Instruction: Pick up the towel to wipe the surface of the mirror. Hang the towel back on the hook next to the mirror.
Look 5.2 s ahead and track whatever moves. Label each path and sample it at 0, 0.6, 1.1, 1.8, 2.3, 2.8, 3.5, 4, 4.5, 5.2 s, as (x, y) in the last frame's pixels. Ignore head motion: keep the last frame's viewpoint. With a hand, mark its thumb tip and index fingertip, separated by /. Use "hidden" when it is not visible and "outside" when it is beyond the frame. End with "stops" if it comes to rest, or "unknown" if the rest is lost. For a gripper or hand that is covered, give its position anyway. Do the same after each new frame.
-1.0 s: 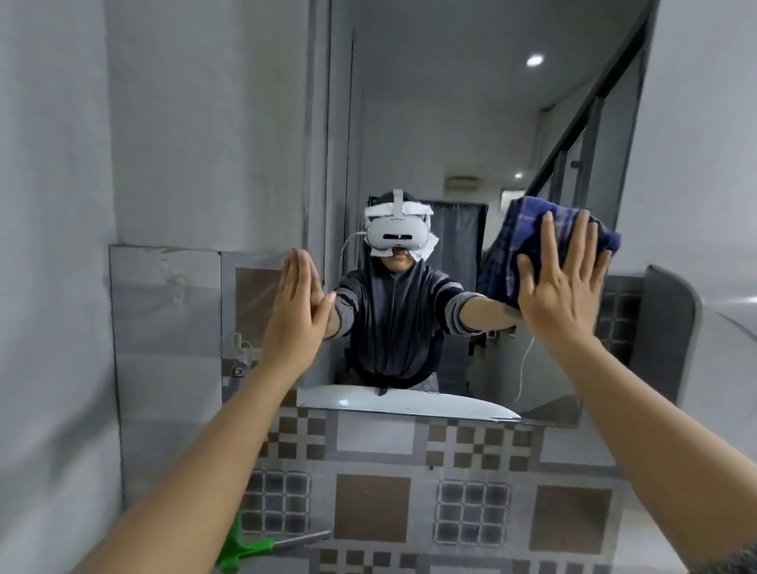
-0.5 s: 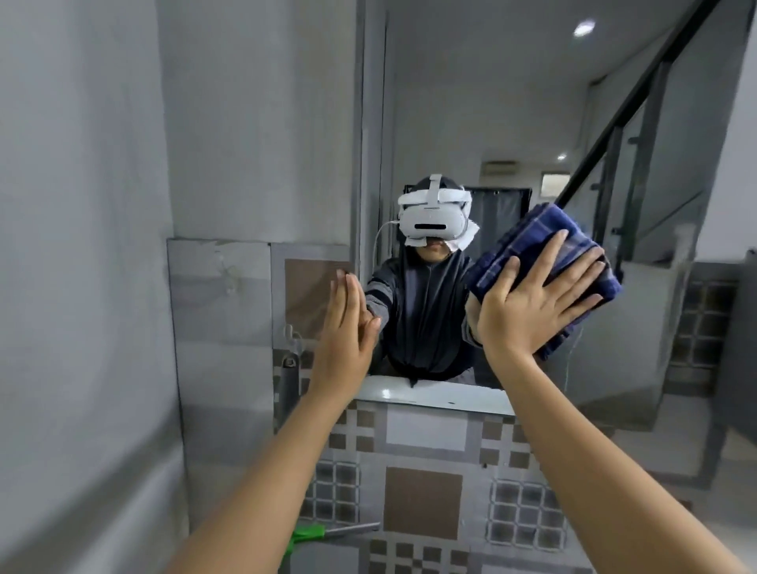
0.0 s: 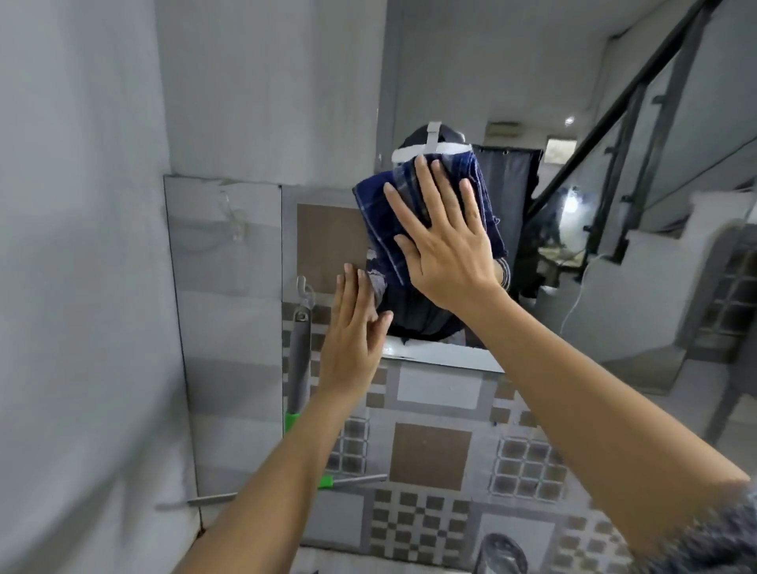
blue plaid towel: (431, 219) (659, 320) (528, 340) (421, 352) (414, 357) (403, 367) (299, 433) (183, 441) (196, 354) (238, 227)
left hand: (391, 313)/(360, 267) (396, 312)/(363, 265) (393, 252)/(371, 202) (381, 279)/(367, 238) (363, 341)/(359, 323) (394, 320)/(399, 308) (250, 358)/(245, 343) (172, 332)/(178, 324) (178, 255)/(189, 254) (204, 159)/(219, 159)
right hand: (403, 229)/(395, 182) (644, 315)/(698, 297) (506, 331)/(547, 316) (394, 366)/(386, 328) (393, 370)/(388, 331) (430, 358)/(439, 320) (307, 379)/(298, 361) (201, 390)/(198, 373) (216, 284)/(214, 291) (247, 163)/(248, 165)

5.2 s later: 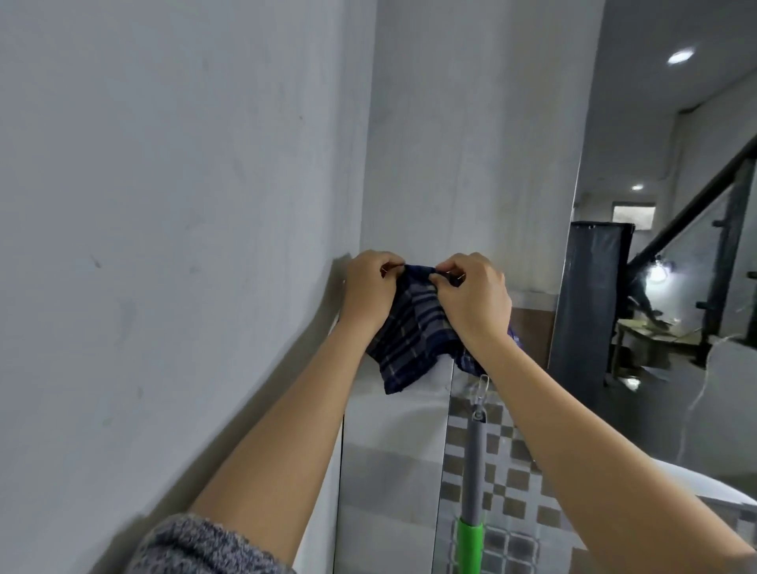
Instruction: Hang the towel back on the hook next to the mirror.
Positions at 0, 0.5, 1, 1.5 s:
blue plaid towel: (421, 324) (416, 352) stops
left hand: (396, 265)/(405, 264) (407, 291)/(411, 289) (411, 322)/(420, 322) (408, 320)/(397, 308)
right hand: (438, 270)/(436, 271) (431, 297)/(425, 297) (426, 322)/(420, 316) (433, 324)/(429, 320)

